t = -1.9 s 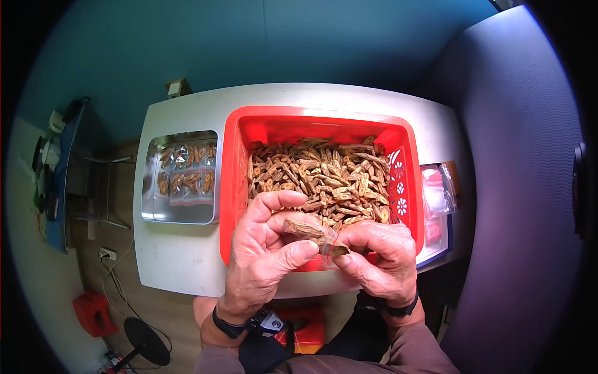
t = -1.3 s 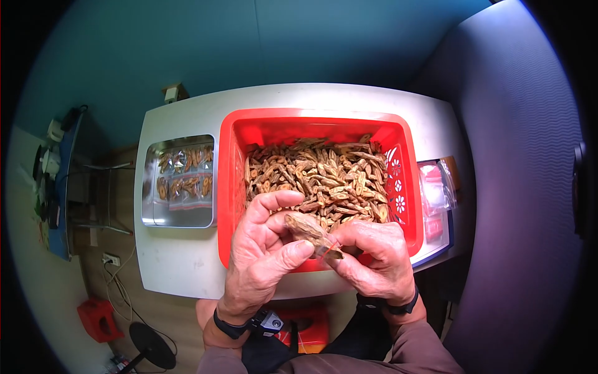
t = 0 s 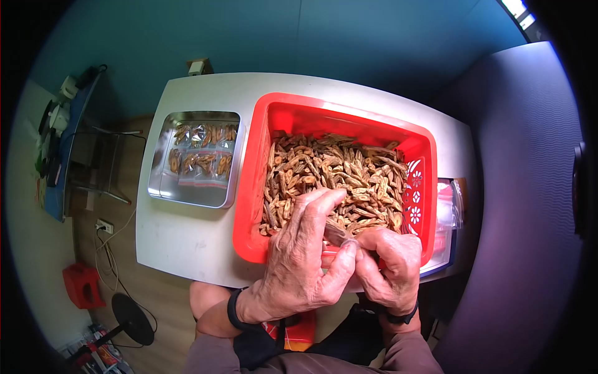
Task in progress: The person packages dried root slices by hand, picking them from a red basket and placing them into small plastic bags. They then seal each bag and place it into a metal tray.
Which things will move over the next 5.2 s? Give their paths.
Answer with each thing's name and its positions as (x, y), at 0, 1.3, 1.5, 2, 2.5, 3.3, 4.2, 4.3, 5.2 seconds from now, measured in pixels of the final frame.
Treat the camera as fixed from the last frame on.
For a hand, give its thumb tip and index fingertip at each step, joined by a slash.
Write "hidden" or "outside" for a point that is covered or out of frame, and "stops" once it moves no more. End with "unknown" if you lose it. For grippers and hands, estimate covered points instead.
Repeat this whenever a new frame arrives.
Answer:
small clear zip bag of root slices: (338, 237) (336, 247) (341, 246) (349, 246) (355, 247) (350, 254) (327, 244) (313, 231) (296, 228)
left hand: (341, 246)/(340, 189) (340, 247)/(336, 196) (342, 246)/(336, 196) (337, 238)/(344, 201) (347, 248)/(345, 201) (339, 269)/(356, 230) (317, 227)/(315, 207) (302, 213)/(293, 195) (279, 205)/(281, 185)
right hand: (353, 251)/(360, 248) (363, 254)/(364, 247) (360, 252)/(362, 247) (370, 244)/(369, 242) (376, 242)/(375, 244) (368, 252)/(374, 249) (371, 257)/(379, 246) (381, 235)/(386, 225) (386, 233)/(384, 221)

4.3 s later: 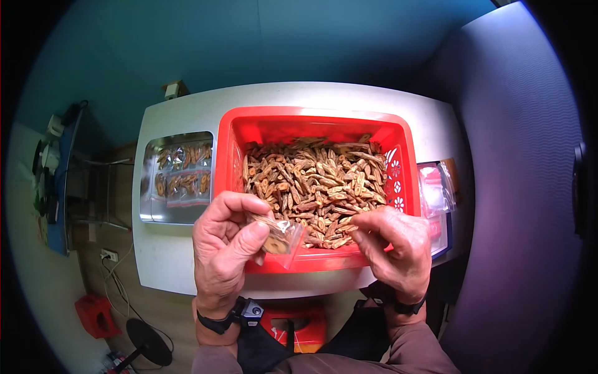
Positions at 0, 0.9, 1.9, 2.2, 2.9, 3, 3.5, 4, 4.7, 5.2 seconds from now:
small clear zip bag of root slices: (279, 238) (260, 238) (266, 233) (264, 234) (261, 231) (261, 231) (262, 231) (274, 232) (289, 233) (297, 235)
dried root slice: hidden hidden hidden hidden hidden hidden hidden hidden (349, 236) (331, 240)
left hand: (263, 223)/(257, 206) (239, 219)/(241, 199) (246, 212)/(249, 198) (246, 214)/(249, 199) (240, 212)/(243, 200) stops
right hand: (355, 233)/(358, 223) (368, 228)/(363, 217) (343, 232)/(334, 225) (347, 231)/(341, 223) (356, 222)/(355, 213) (357, 222)/(354, 213) (320, 232)/(311, 225) (319, 232)/(318, 223) (357, 238)/(359, 233) (345, 241)/(349, 241)

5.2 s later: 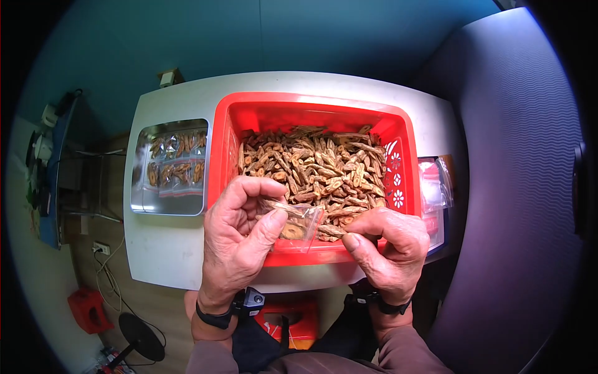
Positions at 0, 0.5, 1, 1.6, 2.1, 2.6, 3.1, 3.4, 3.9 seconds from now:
dried root slice: (332, 231) (327, 230) (324, 228) (319, 226) hidden hidden hidden hidden hidden
left hand: (283, 211)/(276, 188) (284, 209)/(278, 186) (287, 213)/(280, 189) (295, 220)/(291, 193) (294, 221)/(294, 193) (292, 217)/(295, 193) (301, 226)/(294, 193) (306, 245)/(302, 198) (296, 238)/(294, 192)
right hand: (347, 232)/(351, 233) (343, 233)/(346, 232) (338, 233)/(343, 228) (334, 234)/(339, 229) (335, 229)/(340, 222) (328, 238)/(331, 231) (322, 243)/(332, 243) (316, 251)/(326, 237) (324, 246)/(327, 241)

